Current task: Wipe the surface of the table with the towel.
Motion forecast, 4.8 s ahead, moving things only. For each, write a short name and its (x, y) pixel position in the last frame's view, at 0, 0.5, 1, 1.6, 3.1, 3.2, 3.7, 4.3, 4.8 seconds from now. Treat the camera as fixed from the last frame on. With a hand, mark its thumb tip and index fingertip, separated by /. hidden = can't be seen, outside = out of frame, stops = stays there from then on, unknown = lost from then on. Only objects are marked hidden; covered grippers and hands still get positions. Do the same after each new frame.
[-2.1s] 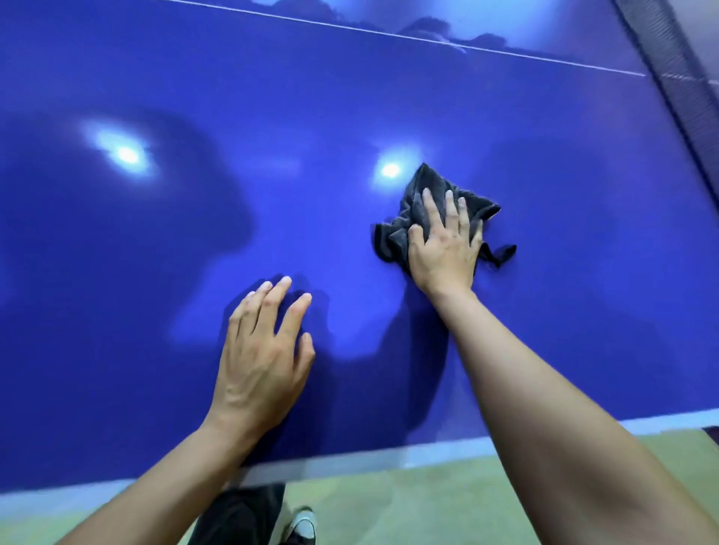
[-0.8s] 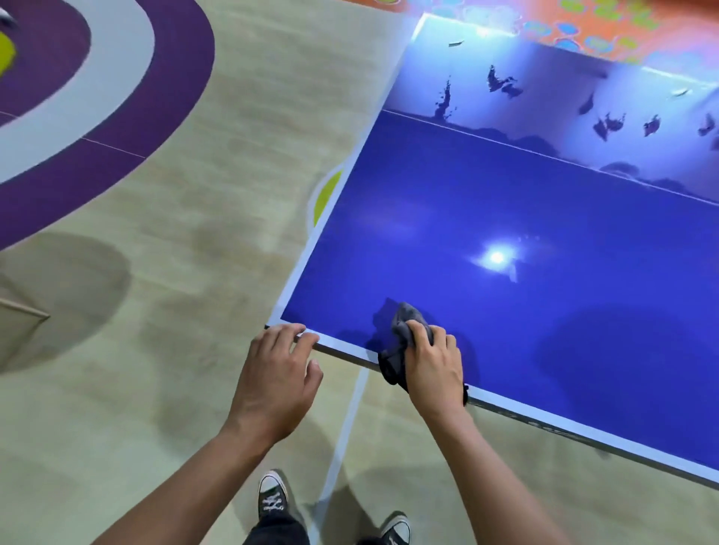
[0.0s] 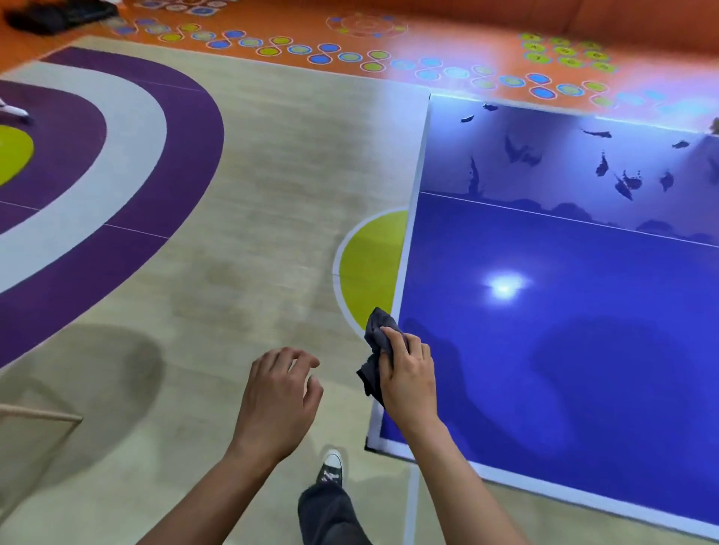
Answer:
dark gray towel: (382, 352) (346, 239) (370, 169) (419, 139) (454, 157) (456, 155) (447, 132) (445, 148) (441, 185)
left hand: (309, 380)/(313, 372) (293, 235)/(298, 237) (313, 138)/(318, 147) (388, 84)/(389, 96) (470, 131)/(474, 144) (474, 136)/(478, 150) (478, 131)/(481, 146) (482, 147)/(486, 160) (482, 151)/(487, 162)
right hand: (387, 350)/(386, 334) (350, 236)/(353, 226) (373, 165)/(379, 161) (424, 134)/(431, 136) (462, 155)/(468, 165) (465, 154)/(468, 163) (458, 133)/(455, 139) (456, 148)/(450, 157) (456, 181)/(446, 195)

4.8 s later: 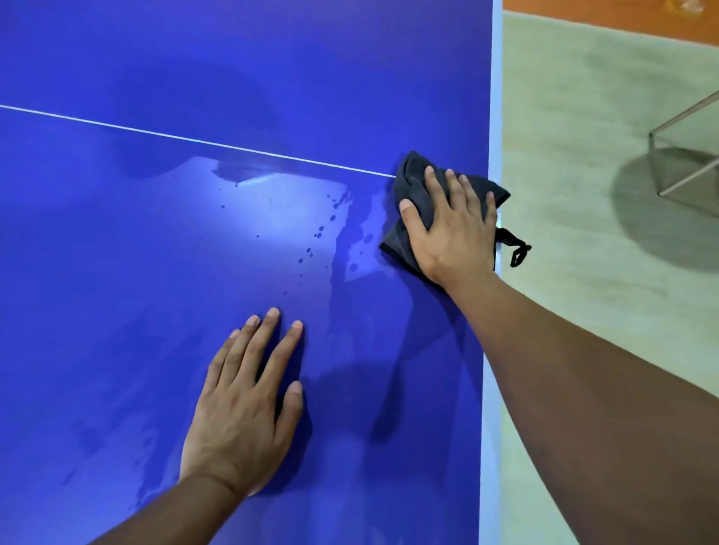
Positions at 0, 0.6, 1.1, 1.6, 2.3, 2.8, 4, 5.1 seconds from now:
dark gray towel: (440, 214) (436, 303) outside outside outside (326, 505) (337, 257) outside
left hand: (293, 381)/(290, 327) (289, 382)/(289, 328) (257, 507)/(264, 438) outside outside (209, 400)/(227, 351) (251, 219)/(259, 187) outside
right hand: (412, 202)/(435, 171) (408, 300)/(424, 256) outside outside outside (287, 483)/(322, 419) (305, 254)/(314, 215) outside

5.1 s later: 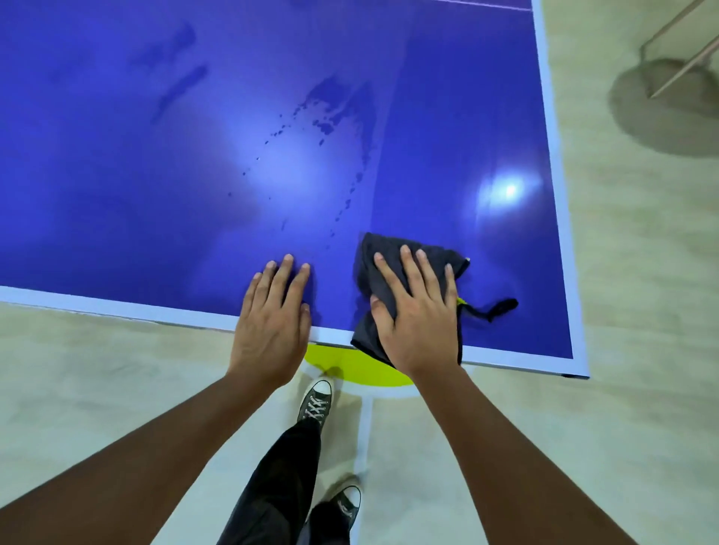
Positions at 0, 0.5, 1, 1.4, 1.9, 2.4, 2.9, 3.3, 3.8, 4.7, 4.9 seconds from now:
dark gray towel: (407, 299) (373, 251) (387, 85) (405, 23) (389, 15) (339, 91) (300, 231) (282, 305) (266, 243) (332, 35) (341, 8)
left hand: (301, 304)/(299, 269) (281, 242)/(287, 226) (294, 61)/(296, 48) (304, 44)/(304, 33) (302, 46)/(304, 33) (266, 59)/(275, 48) (208, 230)/(220, 207) (181, 280)/(187, 245) (177, 240)/(188, 217) (256, 53)/(260, 37) (255, 53)/(259, 37)
right hand: (379, 297)/(385, 257) (349, 248)/(350, 210) (367, 75)/(374, 54) (389, 13)/outside (372, 9)/outside (321, 87)/(318, 65) (274, 232)/(275, 197) (249, 305)/(258, 266) (235, 238)/(244, 203) (312, 22)/(325, 7) outside

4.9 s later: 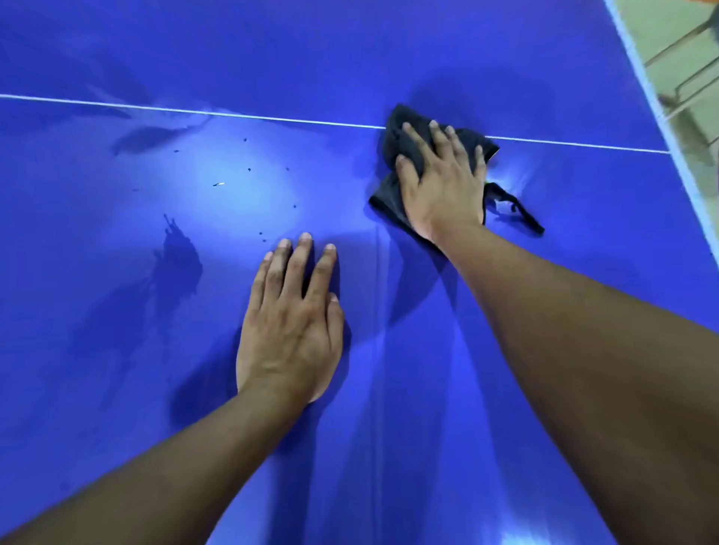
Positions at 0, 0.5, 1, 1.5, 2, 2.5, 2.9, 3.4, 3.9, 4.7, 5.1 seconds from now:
dark gray towel: (431, 171) (413, 174) (376, 399) outside outside outside (312, 258) (322, 142) (228, 279) outside outside
left hand: (328, 297)/(321, 250) (325, 296)/(323, 250) (269, 474)/(285, 403) outside outside outside/(102, 530) (116, 346)/(113, 299) (120, 346)/(118, 297) (114, 342)/(115, 293) outside outside
right hand: (406, 159)/(412, 126) (388, 166)/(386, 132) (342, 409)/(335, 342) outside outside outside/(215, 491) (275, 255)/(283, 206) (289, 124)/(300, 92) (187, 281)/(190, 228) outside outside

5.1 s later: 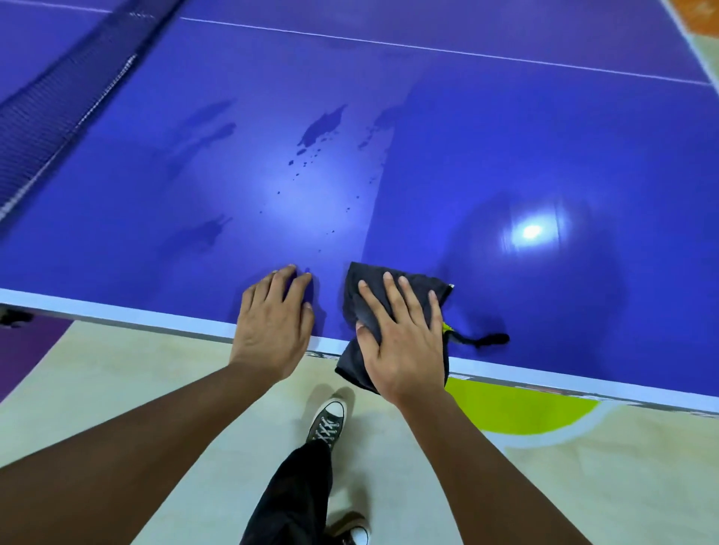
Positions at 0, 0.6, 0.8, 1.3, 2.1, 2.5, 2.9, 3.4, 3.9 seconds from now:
dark gray towel: (394, 328) (394, 182) (402, 135) (422, 58) (384, 96) (354, 181) (308, 307) (293, 269) (338, 131)
left hand: (304, 306)/(302, 283) (307, 175)/(307, 166) (317, 117)/(318, 108) (332, 81)/(332, 72) (322, 73)/(324, 74) (278, 181)/(284, 175) (237, 296)/(248, 278) (229, 255)/(243, 247) (284, 139)/(292, 130)
right hand: (363, 322)/(367, 284) (374, 174)/(379, 151) (385, 124)/(391, 107) (408, 49)/(412, 37) (366, 91)/(366, 75) (332, 181)/(333, 155) (279, 308)/(285, 269) (268, 267)/(269, 230) (319, 124)/(324, 104)

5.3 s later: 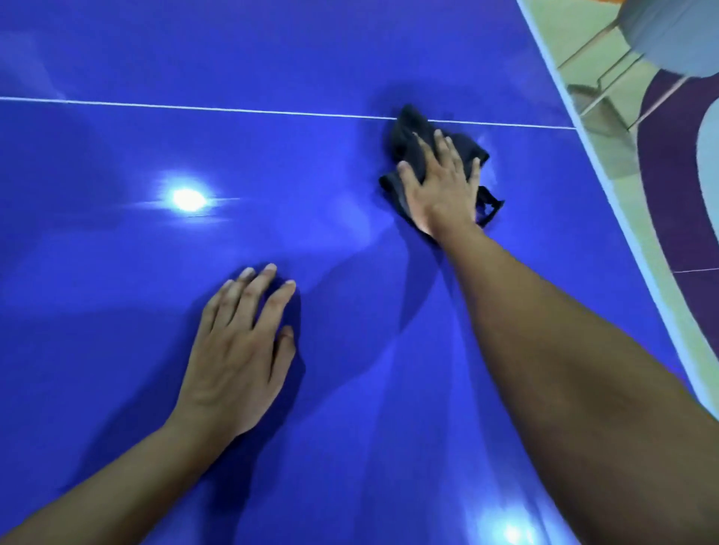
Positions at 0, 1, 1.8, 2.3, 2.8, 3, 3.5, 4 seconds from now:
dark gray towel: (433, 171) (90, 290) (611, 283) (522, 310) outside outside (589, 418) (702, 431)
left hand: (284, 329)/(284, 290) outside/(104, 489) (398, 540)/(376, 475) outside/(317, 527) outside outside outside outside
right hand: (402, 166)/(418, 139) (38, 336)/(34, 274) (589, 284)/(599, 254) (495, 317)/(506, 275) outside outside (560, 428)/(568, 378) (682, 435)/(686, 391)

